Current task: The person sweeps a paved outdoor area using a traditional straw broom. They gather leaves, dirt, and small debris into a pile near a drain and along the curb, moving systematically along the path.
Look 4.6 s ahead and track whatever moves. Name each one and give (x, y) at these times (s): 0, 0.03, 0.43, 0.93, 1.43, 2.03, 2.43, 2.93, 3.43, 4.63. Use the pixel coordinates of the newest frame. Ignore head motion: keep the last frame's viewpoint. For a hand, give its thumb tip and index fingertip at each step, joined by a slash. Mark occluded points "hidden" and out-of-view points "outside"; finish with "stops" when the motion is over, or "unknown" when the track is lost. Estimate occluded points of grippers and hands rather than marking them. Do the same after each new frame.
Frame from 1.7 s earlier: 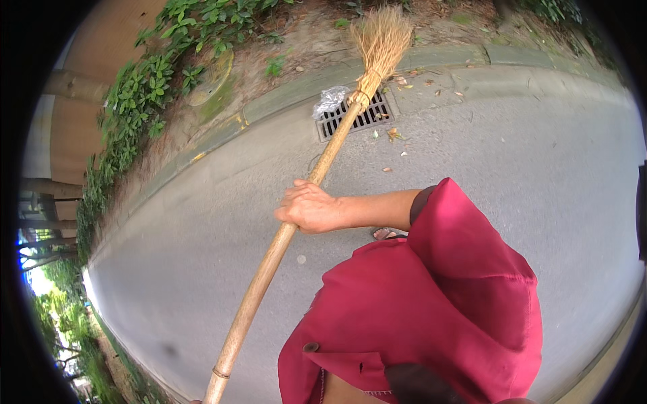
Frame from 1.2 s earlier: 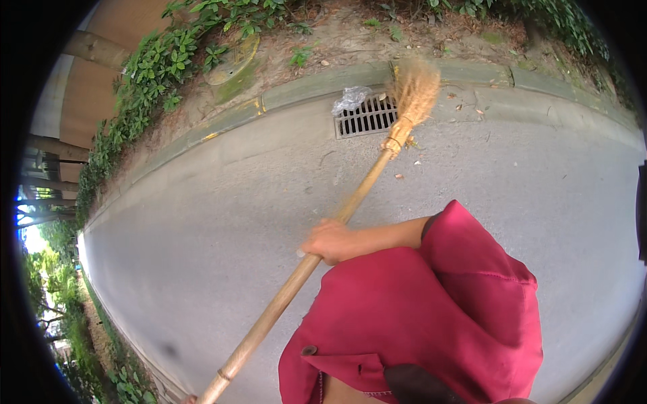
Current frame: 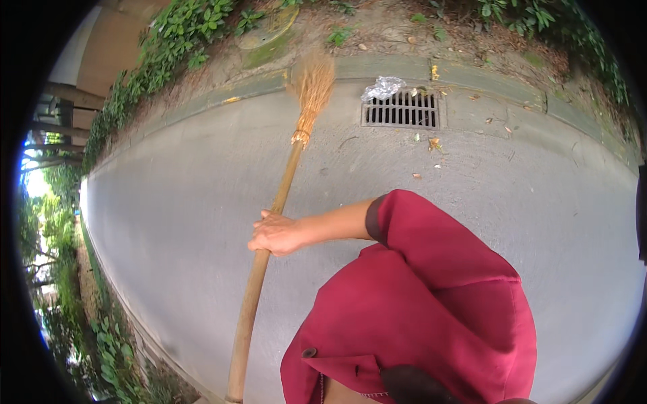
straw broom with bamboo handle: (281, 197) (279, 196) (380, 200) (367, 233) (314, 280) (445, 301) (465, 261) (562, 255) (505, 362) (606, 252)
crumpled clear plastic wrapper: (384, 88) (384, 88) (449, 84) (560, 159) stops
pile of dry leaves and twigs: (455, 129) (455, 129) (469, 130) (504, 166) (504, 166) (548, 224) (579, 196) (598, 217) (601, 257) (601, 257)
left hand: outside outside (209, 356)/(214, 354) (191, 403)/(197, 402) outside outside outside (435, 397)/(435, 395) unknown
right hand: (273, 243)/(271, 244) (273, 241)/(270, 243) (361, 225)/(358, 223) (345, 279)/(342, 274) (302, 325)/(299, 325) (418, 305)/(416, 303) (428, 285)/(426, 285) (529, 261)/(526, 260) (478, 380)/(478, 382) (576, 267)/(576, 266)

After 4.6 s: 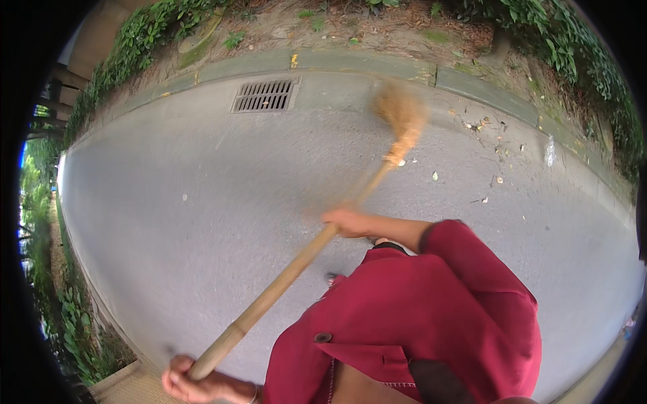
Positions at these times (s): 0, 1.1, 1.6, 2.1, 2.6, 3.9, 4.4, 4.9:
straw broom with bamboo handle: (359, 199) (468, 328) (564, 286) (549, 353) (587, 287) (610, 281) (625, 252) (615, 292)
crumpled clear plastic wrapper: (550, 151) (550, 151) (618, 247) (582, 168) stops
pile of dry leaves and twigs: (487, 133) (487, 133) (599, 237) (606, 226) stops
right hand: (337, 227)/(332, 225) (449, 382)/(448, 377) (537, 296)/(536, 292) (529, 390)/(529, 388) (570, 309)/(569, 310) (590, 290)/(590, 291) (605, 254)/(606, 254) (603, 309)/(604, 310)

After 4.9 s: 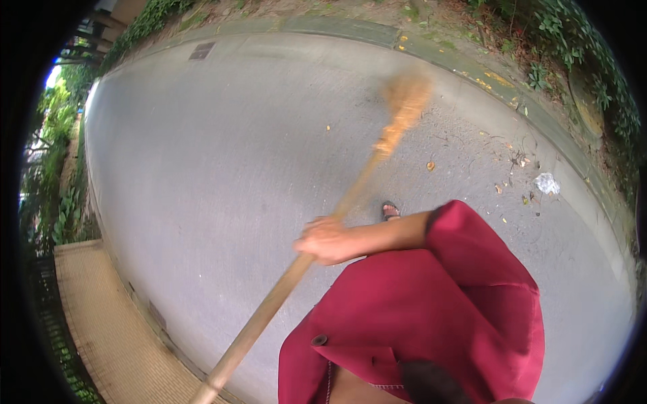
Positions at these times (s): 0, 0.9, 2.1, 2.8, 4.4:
straw broom with bamboo handle: (344, 206) (448, 267) (499, 338) (550, 325) (555, 376)
crumpled clear plastic wrapper: (547, 184) (547, 184) (547, 184) (596, 325) (611, 234)
pile of dry leaves and twigs: (519, 170) (539, 288) (576, 281) (595, 322) (577, 211)
left hand: outside (241, 371)/(238, 365) outside (442, 400)/(443, 394) unknown
right hand: (318, 248)/(315, 248) (411, 266)/(410, 263) (462, 361)/(464, 362) (521, 314)/(522, 310) (530, 399)/(532, 396)

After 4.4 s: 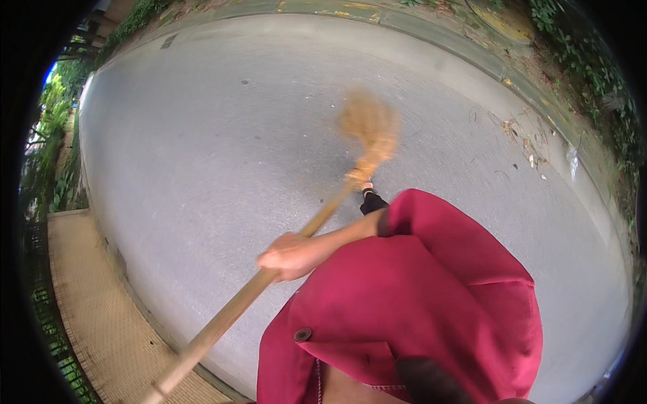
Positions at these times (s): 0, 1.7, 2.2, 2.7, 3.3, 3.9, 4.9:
straw broom with bamboo handle: (315, 224) (545, 249) (555, 294) (573, 267) (607, 247) (591, 303) (614, 282)
crumpled clear plastic wrapper: (573, 162) (573, 162) (573, 162) (573, 162) (635, 235) (601, 232) (601, 232)
pile of dry leaves and twigs: (524, 143) (524, 143) (524, 143) (524, 143) (617, 233) (624, 266) (624, 266)
left hand: (108, 403)/(108, 394) outside outside outside (583, 305)/(582, 299) unknown
right hand: (281, 277)/(278, 265) (509, 281)/(510, 278) (512, 304)/(513, 301) (538, 278)/(537, 278) (581, 247)/(582, 245) (571, 323)/(573, 323) (595, 286)/(595, 285)

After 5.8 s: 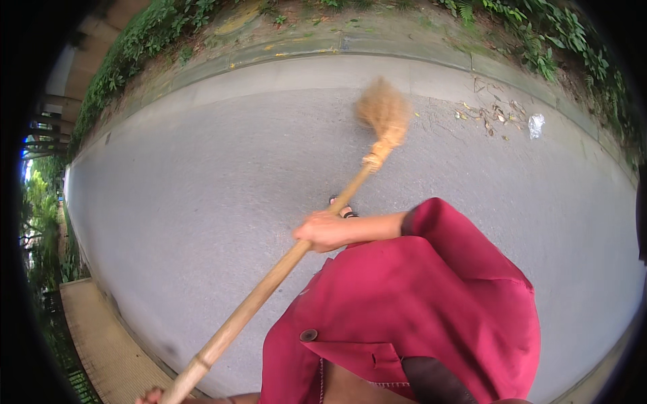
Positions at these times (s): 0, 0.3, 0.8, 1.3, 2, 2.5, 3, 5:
straw broom with bamboo handle: (338, 205) (447, 189) (438, 148) (549, 147) (533, 200) (569, 224) (560, 186) (610, 239)
crumpled clear plastic wrapper: (536, 125) (536, 125) (536, 125) (590, 134) (603, 155) stops
pile of dry leaves and twigs: (492, 115) (514, 131) (554, 124) (584, 122) (588, 165) (593, 187) (618, 177) (618, 177)
left hand: (146, 401)/(146, 394) (243, 296)/(242, 287) outside (454, 202)/(452, 195) outside (499, 369)/(498, 363) (567, 341)/(565, 336) (598, 341)/(595, 340)
right hand: (315, 242)/(310, 239) (413, 207)/(414, 201) (400, 190)/(397, 188) (516, 165)/(515, 161) (466, 227)/(465, 225) (530, 222)/(529, 220) (535, 210)/(535, 210) (600, 256)/(598, 256)

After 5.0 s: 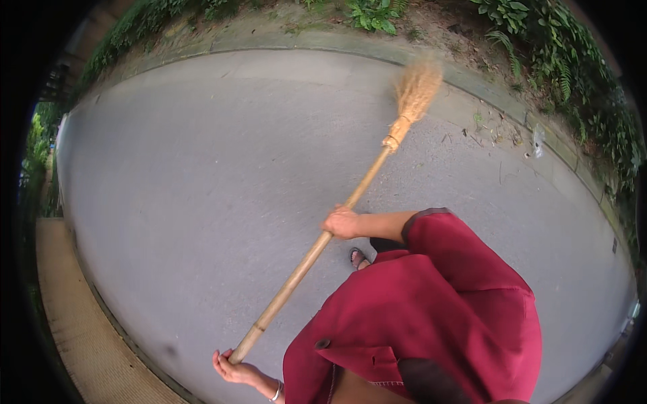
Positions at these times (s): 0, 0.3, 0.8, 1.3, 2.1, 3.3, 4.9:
straw broom with bamboo handle: (353, 200) (389, 188) (510, 195) (455, 275) (522, 243) (564, 283) (592, 287)
pile of dry leaves and twigs: (490, 131) (490, 131) (547, 158) (544, 170) stops
left hand: (219, 357)/(216, 350) (271, 375)/(264, 366) (384, 277)/(383, 268) outside outside outside (589, 382)/(587, 385)
right hand: (337, 231)/(333, 231) (367, 223)/(365, 223) (480, 214)/(478, 212) (438, 313)/(438, 313) (499, 267)/(497, 266) (546, 303)/(545, 302) (587, 304)/(587, 303)

